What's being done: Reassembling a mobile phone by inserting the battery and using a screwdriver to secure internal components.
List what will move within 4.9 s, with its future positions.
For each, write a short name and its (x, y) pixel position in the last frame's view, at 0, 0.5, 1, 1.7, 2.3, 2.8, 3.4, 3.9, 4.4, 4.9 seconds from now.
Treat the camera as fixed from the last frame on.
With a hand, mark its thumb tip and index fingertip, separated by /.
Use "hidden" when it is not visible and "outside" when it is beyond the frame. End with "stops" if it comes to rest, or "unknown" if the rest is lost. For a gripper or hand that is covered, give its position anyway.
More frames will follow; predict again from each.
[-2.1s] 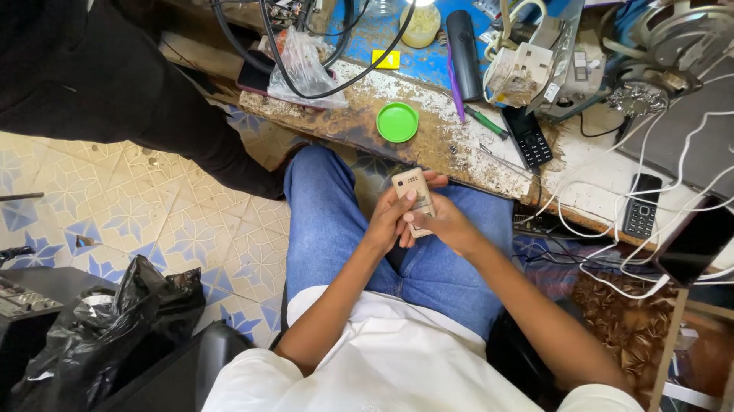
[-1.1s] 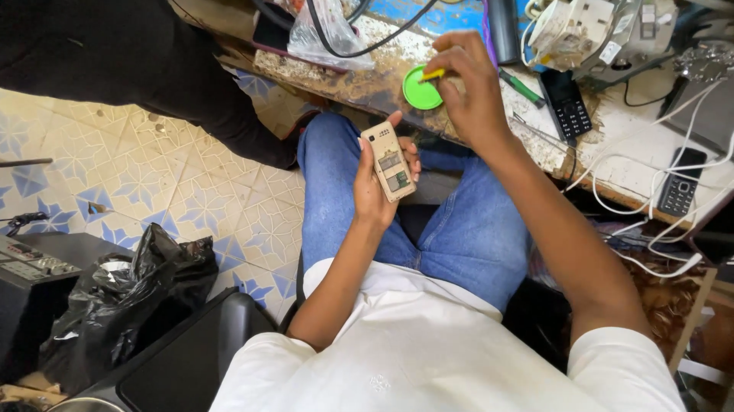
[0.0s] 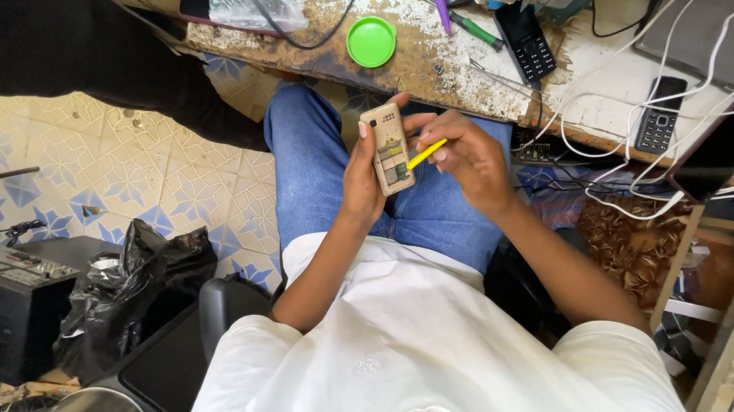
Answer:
black and gold keypad phone: (388, 149) (401, 153) (395, 152) (375, 144) (415, 126) (411, 129) (407, 132) (405, 137) stops
yellow phone battery: (425, 154) (408, 165) (399, 169) (384, 160) hidden hidden hidden hidden hidden hidden
left hand: (363, 126)/(403, 92) (386, 131)/(419, 108) (381, 127)/(414, 106) (348, 122)/(383, 96) (407, 126)/(410, 118) (399, 117)/(413, 117) (397, 126)/(409, 120) (389, 129)/(404, 122) stops
right hand: (431, 150)/(423, 138) (417, 157)/(403, 145) (408, 157)/(390, 141) (375, 191)/(376, 150) (424, 141)/(422, 123) (422, 140)/(404, 129) (421, 142)/(399, 138) (417, 146)/(410, 137) (416, 157)/(411, 146) (410, 157)/(400, 145)

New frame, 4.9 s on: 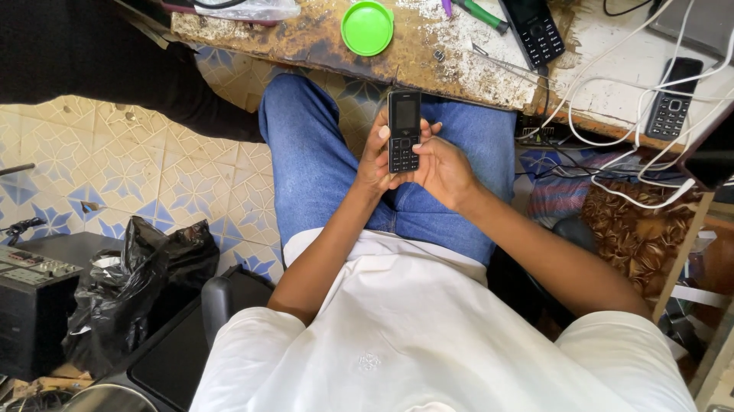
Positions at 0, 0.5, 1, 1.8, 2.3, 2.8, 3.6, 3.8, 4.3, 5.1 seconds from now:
left hand: (388, 125)/(399, 115) (389, 126)/(403, 116) (391, 126)/(403, 120) (392, 129)/(400, 123) (392, 129)/(403, 123) (380, 120)/(404, 113) (385, 119)/(406, 109) stops
right hand: (410, 149)/(399, 137) (413, 146)/(398, 141) (414, 148)/(399, 147) (414, 144)/(400, 145) (412, 143)/(402, 147) (407, 141)/(393, 145) (417, 128)/(395, 138) stops

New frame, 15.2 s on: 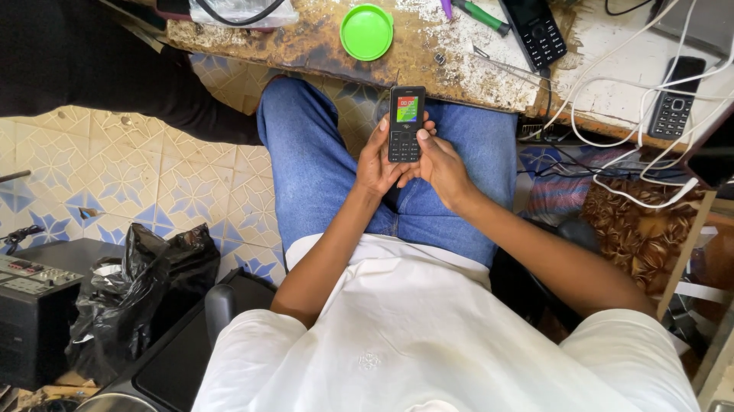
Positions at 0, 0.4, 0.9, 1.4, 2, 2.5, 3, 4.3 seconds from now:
black and gold keypad phone: (406, 125) (406, 125) (407, 124) (403, 123) (413, 115) (390, 120) (390, 128) (401, 78)
left hand: (389, 114)/(410, 105) (389, 118)/(409, 111) (389, 116)/(407, 109) (389, 111)/(404, 99) (377, 118)/(400, 103) (396, 127)/(393, 86) (387, 130)/(400, 93) (420, 72)/(413, 52)
right hand: (419, 129)/(401, 149) (420, 129)/(402, 149) (420, 130)/(402, 149) (423, 130)/(398, 135) (431, 120)/(402, 125) (394, 151)/(396, 107) (436, 62)/(436, 50) (438, 61)/(435, 58)

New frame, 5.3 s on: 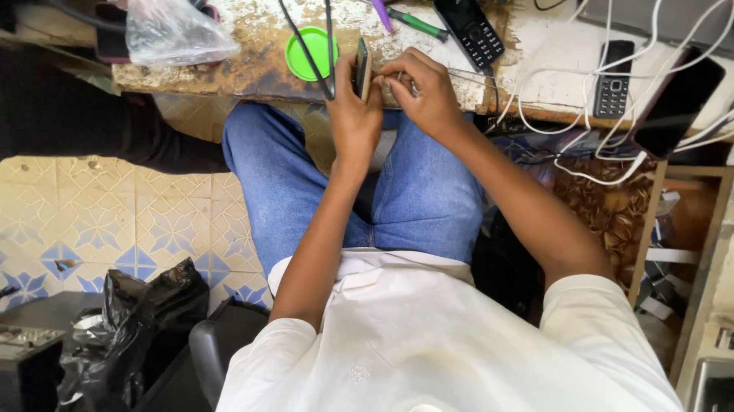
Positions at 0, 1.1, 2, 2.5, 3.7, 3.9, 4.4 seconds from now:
black and gold keypad phone: (364, 71) (351, 73) (340, 80) (359, 74) (337, 75) (327, 81) (321, 91)
yellow phone battery: hidden (358, 92) (350, 97) hidden (345, 91) (337, 97) (332, 109)
left hand: (375, 79)/(368, 63) (371, 80)/(366, 64) (369, 79)/(362, 67) (365, 88)/(363, 71) (356, 80)/(349, 65) (351, 82)/(343, 64) (343, 86)/(342, 76)
right hand: (388, 80)/(381, 73) (399, 74)/(388, 59) (390, 79)/(394, 82) (402, 66)/(392, 50) outside outside outside

